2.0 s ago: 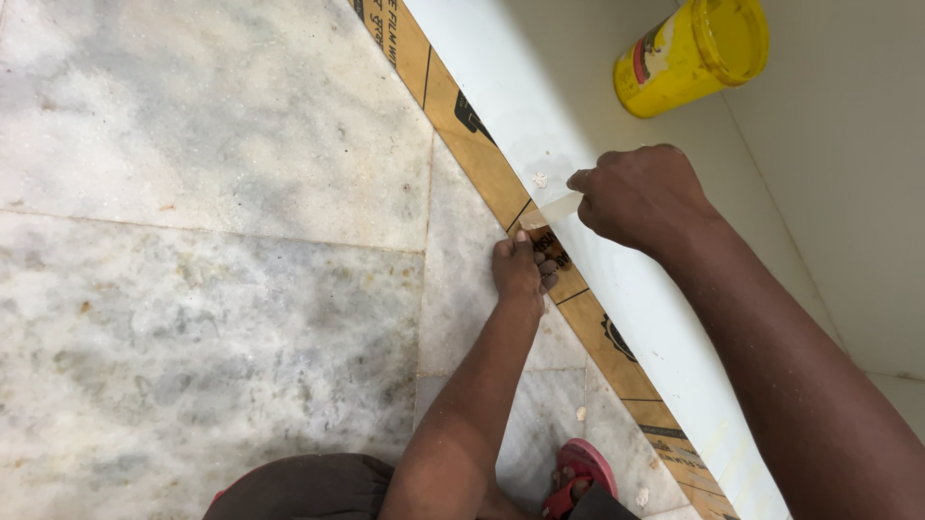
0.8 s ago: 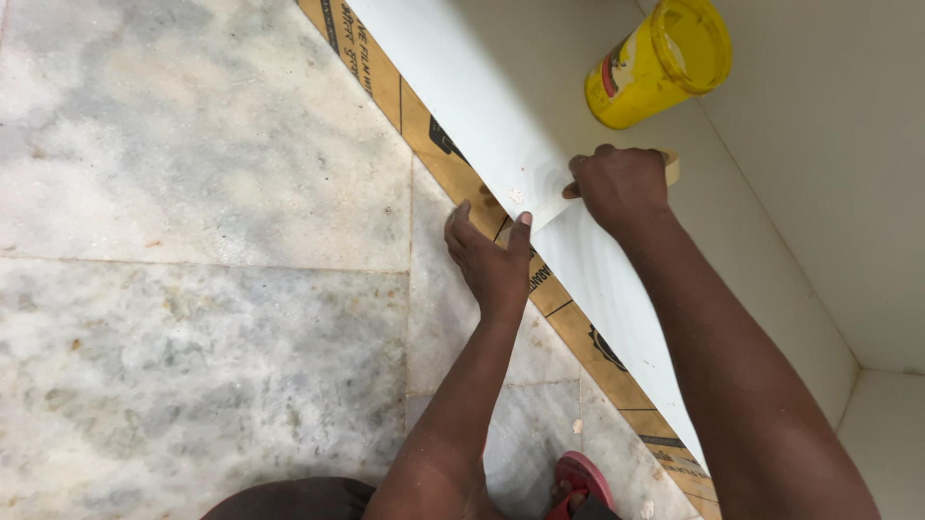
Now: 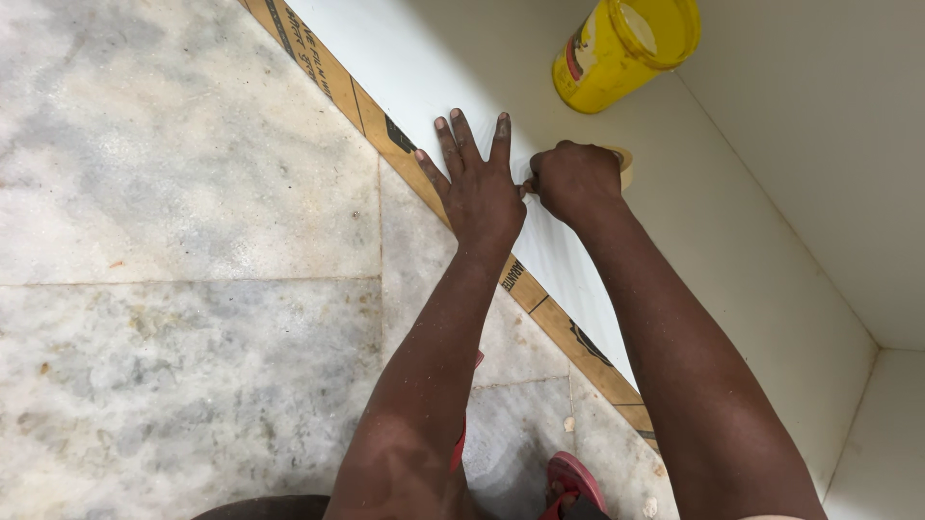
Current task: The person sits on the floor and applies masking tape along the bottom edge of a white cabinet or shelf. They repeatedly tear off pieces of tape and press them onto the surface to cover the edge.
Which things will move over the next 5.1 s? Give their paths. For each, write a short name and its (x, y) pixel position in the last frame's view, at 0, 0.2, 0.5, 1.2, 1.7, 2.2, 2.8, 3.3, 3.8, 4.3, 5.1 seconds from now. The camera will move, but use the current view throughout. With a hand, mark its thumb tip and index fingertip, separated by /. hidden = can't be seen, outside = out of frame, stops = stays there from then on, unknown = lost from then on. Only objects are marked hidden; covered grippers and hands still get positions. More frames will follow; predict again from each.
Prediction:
roll of masking tape: (619, 168) (620, 176) (642, 223) (652, 352) (768, 473) (855, 482) (692, 470) (657, 443) (640, 442) (635, 448) (587, 211)
left hand: (518, 189)/(500, 117) (518, 183)/(503, 114) (516, 184)/(486, 109) (521, 167)/(469, 122) (602, 380)/(580, 305) (663, 477)/(651, 470) (569, 407)/(566, 437) (610, 395)/(620, 391) (635, 439)/(635, 408) (617, 411)/(610, 404) (494, 267)/(491, 266)
right hand: (528, 193)/(545, 186) (530, 189)/(542, 187) (588, 176)/(589, 184) (692, 338)/(685, 321) (818, 472)/(810, 451) (909, 493)/(907, 470) (699, 485)/(694, 458) (654, 455)/(654, 430) (631, 452)/(628, 427) (622, 452)/(635, 422) (554, 270)/(556, 259)

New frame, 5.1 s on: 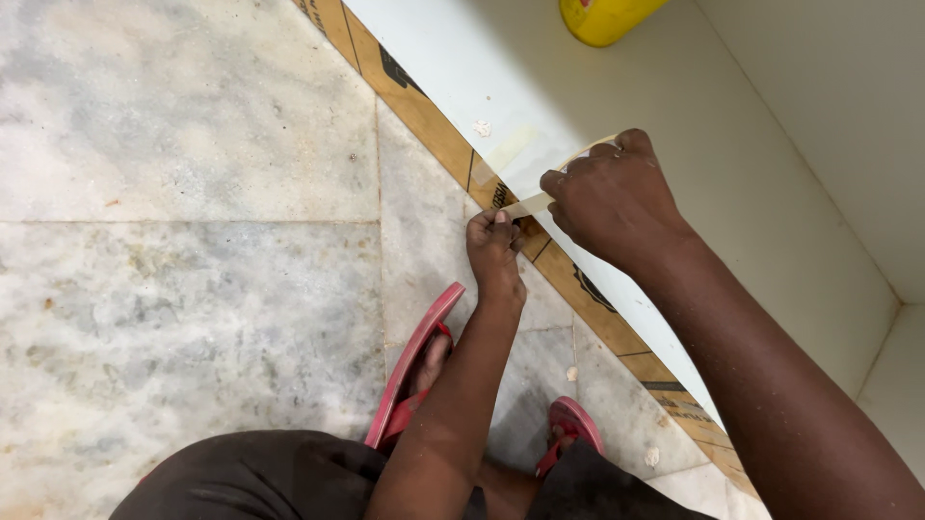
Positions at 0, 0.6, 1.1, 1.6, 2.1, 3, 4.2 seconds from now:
roll of masking tape: (600, 147) (591, 139) (616, 137) (642, 135) (668, 134) (656, 133) (675, 178)
left hand: (502, 214)/(500, 213) (502, 209)/(501, 210) (507, 203)/(502, 215) (507, 204)/(512, 226) (503, 204)/(506, 223) (553, 163)/(457, 101) (533, 140)/(470, 98)
right hand: (559, 208)/(563, 198) (550, 196)/(554, 191) (561, 183)/(559, 184) (569, 180)/(548, 177) (574, 167)/(587, 163) (563, 167)/(579, 160) (589, 156)/(650, 135)

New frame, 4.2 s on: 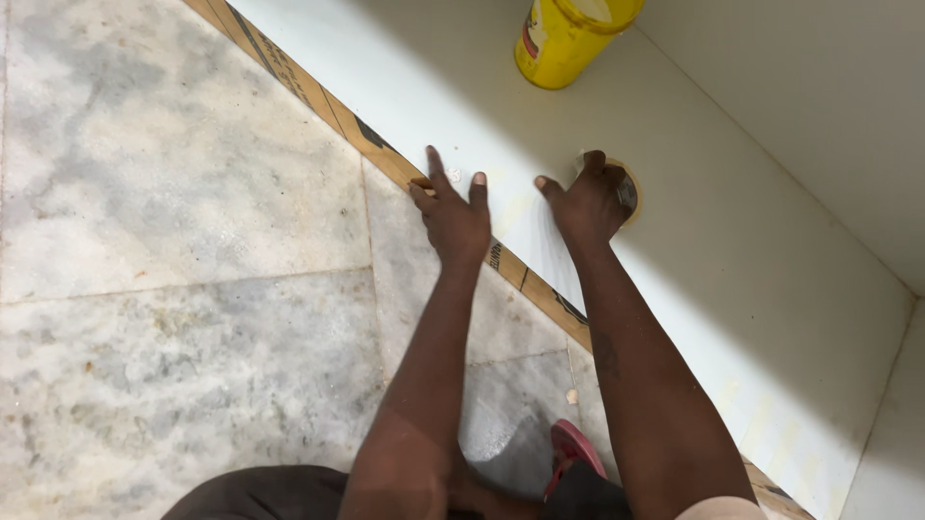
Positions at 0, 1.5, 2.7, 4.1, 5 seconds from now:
roll of masking tape: (617, 192) (619, 409) (602, 216) (611, 232) (639, 208)
left hand: (483, 178)/(426, 152) (605, 382)/(598, 379) (509, 281)/(515, 289) (526, 279)/(524, 281) (519, 276)/(526, 292)
right hand: (538, 184)/(589, 159) (600, 425)/(613, 362) (566, 256)/(561, 251) (569, 269)/(564, 265) (567, 251)/(575, 243)

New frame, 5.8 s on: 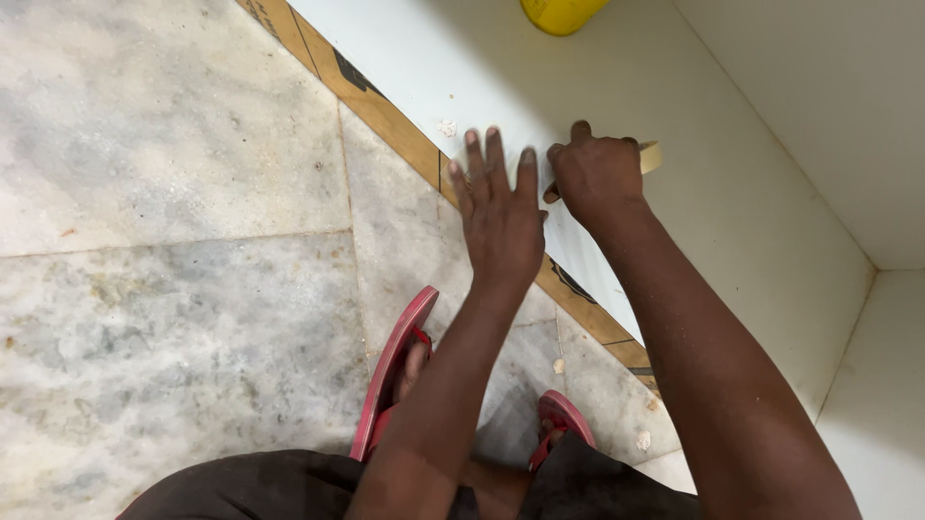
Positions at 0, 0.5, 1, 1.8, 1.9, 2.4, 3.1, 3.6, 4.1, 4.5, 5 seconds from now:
roll of masking tape: (646, 157) (647, 191) (647, 169) (673, 412) (683, 412) (750, 416) (911, 455) (789, 405) (667, 414) (614, 410) (609, 338)
left hand: (536, 200)/(525, 147) (538, 180)/(533, 111) (561, 197)/(546, 119) (371, 135)/(366, 135) (366, 143)/(367, 143) (478, 238)/(465, 229) (567, 330)/(565, 321) (598, 331)/(600, 347) (571, 341)/(562, 344) (619, 393)/(599, 374) (535, 304)/(532, 300)
right hand: (555, 195)/(573, 171) (560, 198)/(577, 192) (642, 168)/(655, 172) (698, 393)/(712, 379) (709, 394)/(721, 380) (802, 405)/(819, 389) outside (816, 401)/(830, 376) (667, 410)/(679, 367) (590, 425)/(605, 374) (591, 350)/(618, 305)

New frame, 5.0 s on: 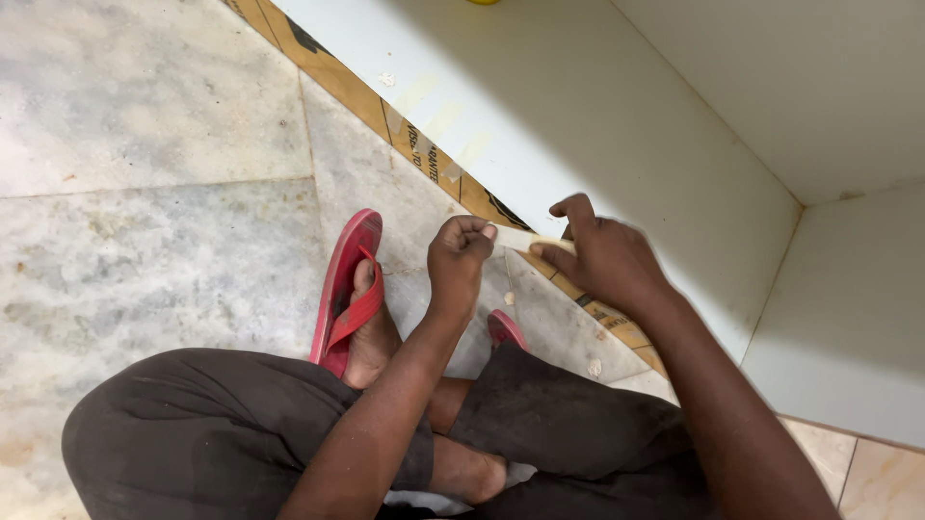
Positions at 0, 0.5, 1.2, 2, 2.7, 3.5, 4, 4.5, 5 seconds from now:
roll of masking tape: (556, 253) (597, 136) (578, 124) (592, 115) (581, 138) (579, 149) (662, 276) (609, 298) (525, 295)
left hand: (493, 228)/(490, 226) (482, 204)/(476, 208) (479, 200)/(477, 205) (467, 198)/(471, 211) (518, 208)/(511, 172) (525, 215)/(508, 170) (529, 191)/(521, 137) (506, 178)/(482, 136) (516, 280)/(514, 277)
right hand: (536, 260)/(562, 222) (533, 184)/(542, 172) (529, 160)/(531, 161) (524, 170)/(549, 165) (529, 166)/(531, 169) (575, 147)/(580, 151) (686, 261)/(698, 241) (633, 275)/(623, 248) (523, 306)/(516, 273)

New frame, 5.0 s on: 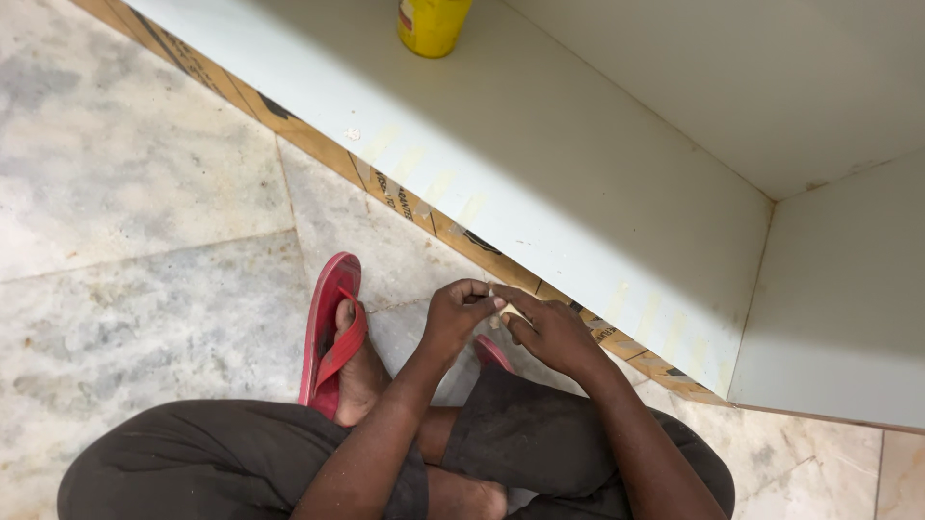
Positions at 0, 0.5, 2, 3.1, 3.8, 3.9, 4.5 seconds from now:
roll of masking tape: (510, 311) (559, 224) (573, 173) (569, 227) (635, 277) (644, 285) (611, 277)
left hand: (500, 298)/(499, 296) (480, 261)/(478, 265) (491, 261)/(486, 237) (520, 259)/(510, 222) (524, 225)/(522, 199) (516, 227)/(520, 194) (492, 248)/(477, 179)
right hand: (509, 320)/(500, 292) (514, 258)/(522, 250) (512, 192)/(520, 201) (514, 220)/(521, 214) (676, 252)/(676, 249) (688, 262)/(687, 255) (633, 257)/(645, 247)

